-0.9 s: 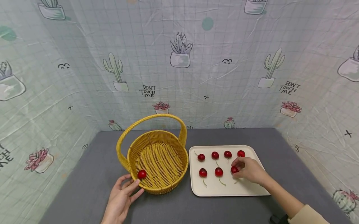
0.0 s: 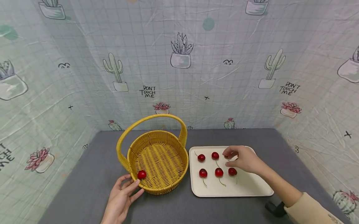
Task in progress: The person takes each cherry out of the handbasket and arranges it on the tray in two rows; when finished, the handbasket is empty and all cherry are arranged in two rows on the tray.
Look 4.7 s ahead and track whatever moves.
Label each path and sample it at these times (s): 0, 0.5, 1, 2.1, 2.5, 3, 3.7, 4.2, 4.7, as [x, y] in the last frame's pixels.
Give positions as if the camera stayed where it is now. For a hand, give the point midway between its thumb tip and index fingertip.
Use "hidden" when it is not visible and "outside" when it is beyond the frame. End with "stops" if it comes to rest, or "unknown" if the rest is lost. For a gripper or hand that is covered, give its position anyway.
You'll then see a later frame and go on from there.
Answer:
red cherry with stem: [142, 175] [142, 175] [142, 175] [142, 175] [142, 175] [141, 176] [155, 165] [168, 162] [183, 158]
right hand: [223, 162] [195, 159] [171, 166] [145, 177] [140, 174] [139, 177] [152, 167] [166, 163] [181, 160]

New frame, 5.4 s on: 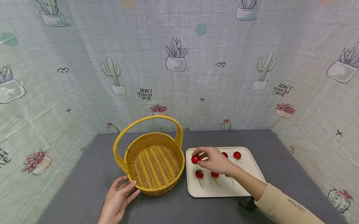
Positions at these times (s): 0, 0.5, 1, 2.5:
red cherry with stem: [195, 159] [206, 159] [223, 162] hidden
right hand: [194, 160] [206, 160] [221, 162] unknown

